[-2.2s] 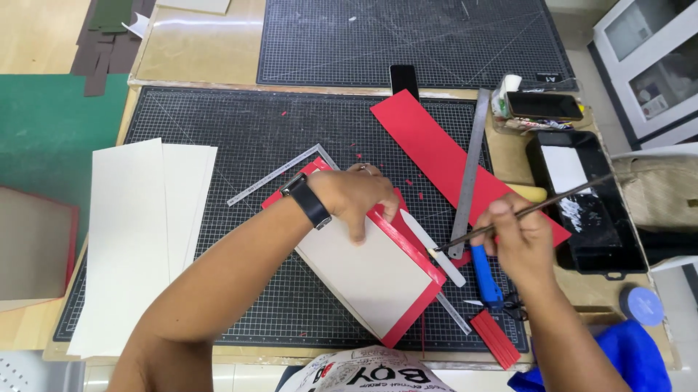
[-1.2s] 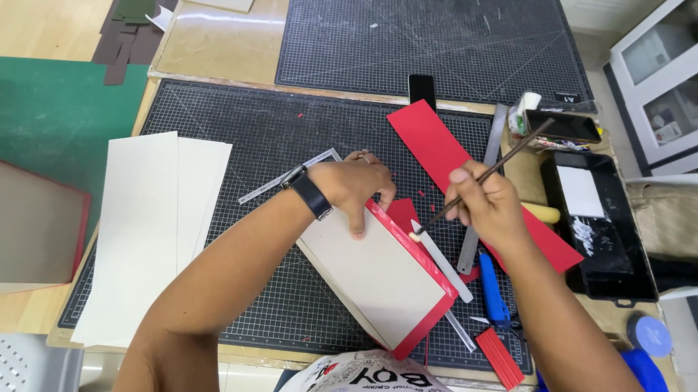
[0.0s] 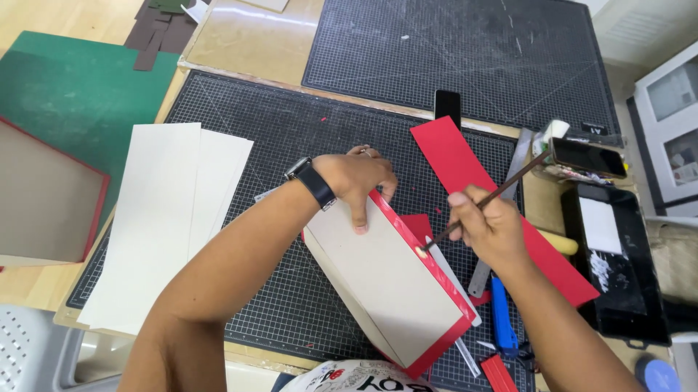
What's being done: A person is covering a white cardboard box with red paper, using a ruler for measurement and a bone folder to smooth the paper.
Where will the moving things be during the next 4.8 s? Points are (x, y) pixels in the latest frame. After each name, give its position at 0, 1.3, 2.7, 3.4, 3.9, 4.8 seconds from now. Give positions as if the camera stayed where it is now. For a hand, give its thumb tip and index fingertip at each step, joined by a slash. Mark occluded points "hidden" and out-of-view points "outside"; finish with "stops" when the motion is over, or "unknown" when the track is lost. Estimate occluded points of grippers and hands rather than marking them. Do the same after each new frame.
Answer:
cardboard box with red paper edges: (387, 281) (389, 278) (385, 273) (386, 271) (385, 270) (384, 263)
long brown glue brush: (484, 201) (496, 217) (477, 196) (443, 161) (451, 185) (405, 120)
left hand: (358, 233)/(380, 202) (359, 230)/(381, 199) (355, 211)/(371, 192) stops
right hand: (452, 193)/(450, 221) (459, 214)/(463, 241) (444, 187)/(437, 211) (413, 152)/(404, 170) (413, 173)/(409, 191) (383, 111)/(386, 142)

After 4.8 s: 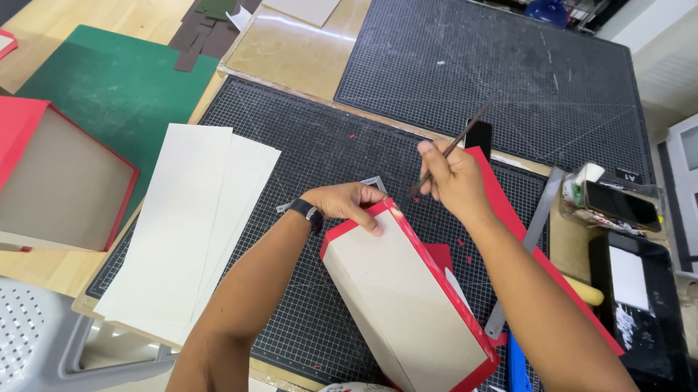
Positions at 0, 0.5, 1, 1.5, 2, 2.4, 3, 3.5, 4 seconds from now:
long brown glue brush: (443, 157) (434, 140) (428, 138) (439, 138) (450, 144) (441, 153) (467, 160) (484, 181) (501, 202)
right hand: (422, 146)/(421, 176) (409, 134)/(413, 166) (405, 130)/(408, 162) (413, 128)/(415, 161) (422, 132)/(421, 165) (421, 139)/(418, 170) (438, 149)/(431, 180) (456, 169)/(448, 199) (472, 188)/(463, 216)

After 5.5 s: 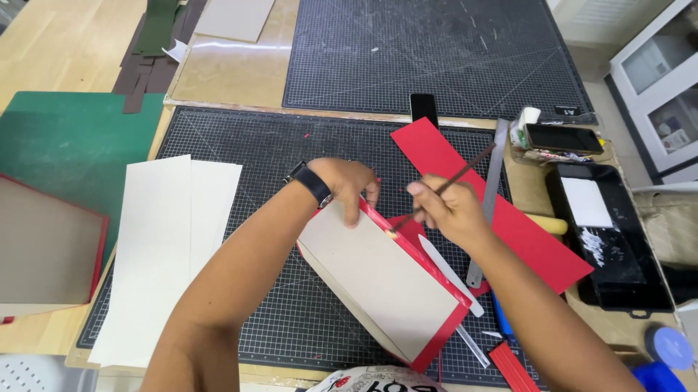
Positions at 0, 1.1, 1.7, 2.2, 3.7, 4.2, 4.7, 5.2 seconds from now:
cardboard box with red paper edges: (382, 283) (381, 283) (373, 280) (371, 282) (362, 243) (353, 256) (357, 265) (348, 279)
long brown glue brush: (444, 187) (521, 267) (550, 289) (593, 328) (603, 304) stops
white bone folder: (450, 275) (450, 275) (450, 275) (450, 275) (450, 275) (450, 275) (450, 275) (439, 261)
left hand: (350, 226)/(369, 208) (370, 246)/(388, 229) (389, 271)/(407, 251) (392, 274)/(420, 266) unknown
right hand: (415, 187)/(417, 209) (482, 255)/(475, 273) (508, 275)/(494, 287) (565, 311)/(541, 323) (519, 305)/(511, 286) (373, 357)/(355, 351) (317, 349)/(309, 314) (453, 290)/(455, 281)

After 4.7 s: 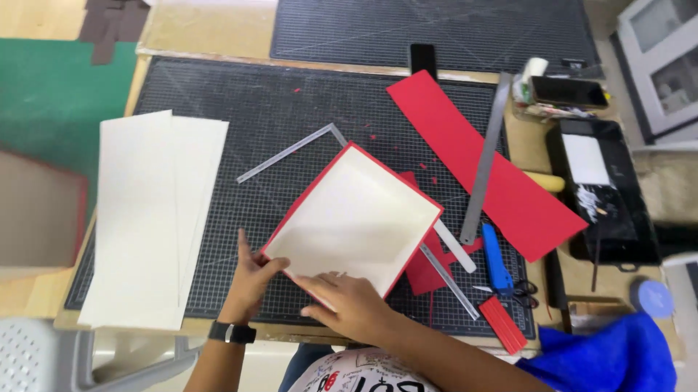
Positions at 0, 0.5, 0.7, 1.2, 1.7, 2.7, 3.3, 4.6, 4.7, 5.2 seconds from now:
cardboard box with red paper edges: (351, 226) (342, 241) (349, 242) (353, 244) (361, 248) (367, 241) (372, 242) (340, 263) stops
white bone folder: (453, 243) (435, 220) (432, 217) (425, 181) (366, 174) (296, 211) (273, 225) (427, 202) stops
left hand: (286, 257)/(237, 232) (273, 237)/(235, 187) (297, 224)/(262, 154) (317, 192)/(311, 136) (312, 196)/(309, 149) (263, 170)/(278, 162) (293, 179)/(302, 163) (328, 193)/(322, 197) (344, 202)/(345, 200) (369, 201)/(365, 201)
right hand: (311, 305)/(303, 272) (448, 250)/(450, 241) (444, 238)/(449, 222) (433, 211)/(436, 195) (372, 201)/(368, 172) (317, 233)/(306, 209) (302, 243)/(299, 239) (396, 224)/(419, 199) (392, 227)/(415, 200) (399, 229)/(418, 211)

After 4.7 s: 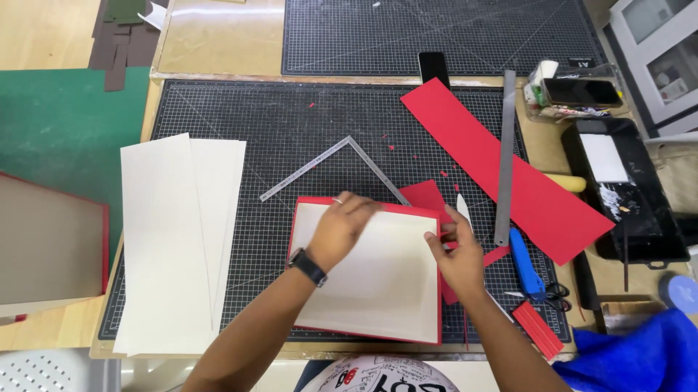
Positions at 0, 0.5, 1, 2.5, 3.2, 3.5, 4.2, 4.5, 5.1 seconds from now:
cardboard box with red paper edges: (368, 272) (367, 271) (367, 267) (361, 281) (361, 271) (362, 267) (361, 255) (351, 235) (355, 242)
white bone folder: (464, 215) (464, 215) (464, 215) (464, 215) (464, 215) (464, 215) (471, 233) (472, 226) (425, 257)
left hand: (381, 216)/(381, 213) (403, 212)/(398, 212) (403, 210)/(398, 205) (339, 206)/(337, 200) (324, 202)/(319, 198) (316, 194)/(311, 191) (430, 264)/(404, 242) (395, 297)/(416, 270) (414, 326)/(409, 290)
right hand: (428, 237)/(448, 208) (434, 238)/(452, 219) (423, 217)/(421, 211) (359, 210)/(358, 207) (419, 218)/(413, 213) (434, 223)/(432, 219) (461, 242)/(474, 232) (469, 240)/(464, 237) (431, 263)/(419, 235)

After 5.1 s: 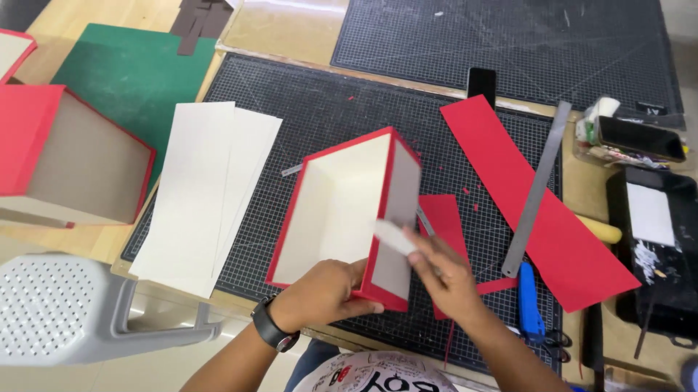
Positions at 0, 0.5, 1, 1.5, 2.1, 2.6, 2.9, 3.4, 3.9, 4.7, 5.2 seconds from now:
cardboard box with red paper edges: (347, 220) (362, 218) (365, 214) (347, 227) (342, 227) (371, 240) (366, 248) (369, 244) (377, 246) stops
white bone folder: (401, 242) (308, 293) (324, 246) (431, 231) (441, 279) stops
red plastic squeegee: (527, 362) (527, 362) (527, 362) (527, 362) (520, 351) (534, 272) (328, 194) (347, 156) (391, 132) (351, 181) (387, 126)
left hand: (382, 311)/(388, 278) (364, 314)/(368, 290) (359, 310)/(364, 278) (299, 305)/(336, 264) (318, 203)/(331, 207) (353, 221)/(366, 207) (350, 239)/(353, 217) (355, 238)/(367, 185) (361, 247)/(371, 192) stops
right hand: (415, 259)/(410, 228) (406, 281)/(372, 264) (398, 254)/(368, 232) (437, 255)/(437, 231) (512, 353)/(534, 343) (518, 283)/(543, 264) (342, 212)/(332, 170) (371, 169)/(359, 133) (395, 152)/(393, 119) (373, 189)/(356, 157) (394, 144)/(391, 112)

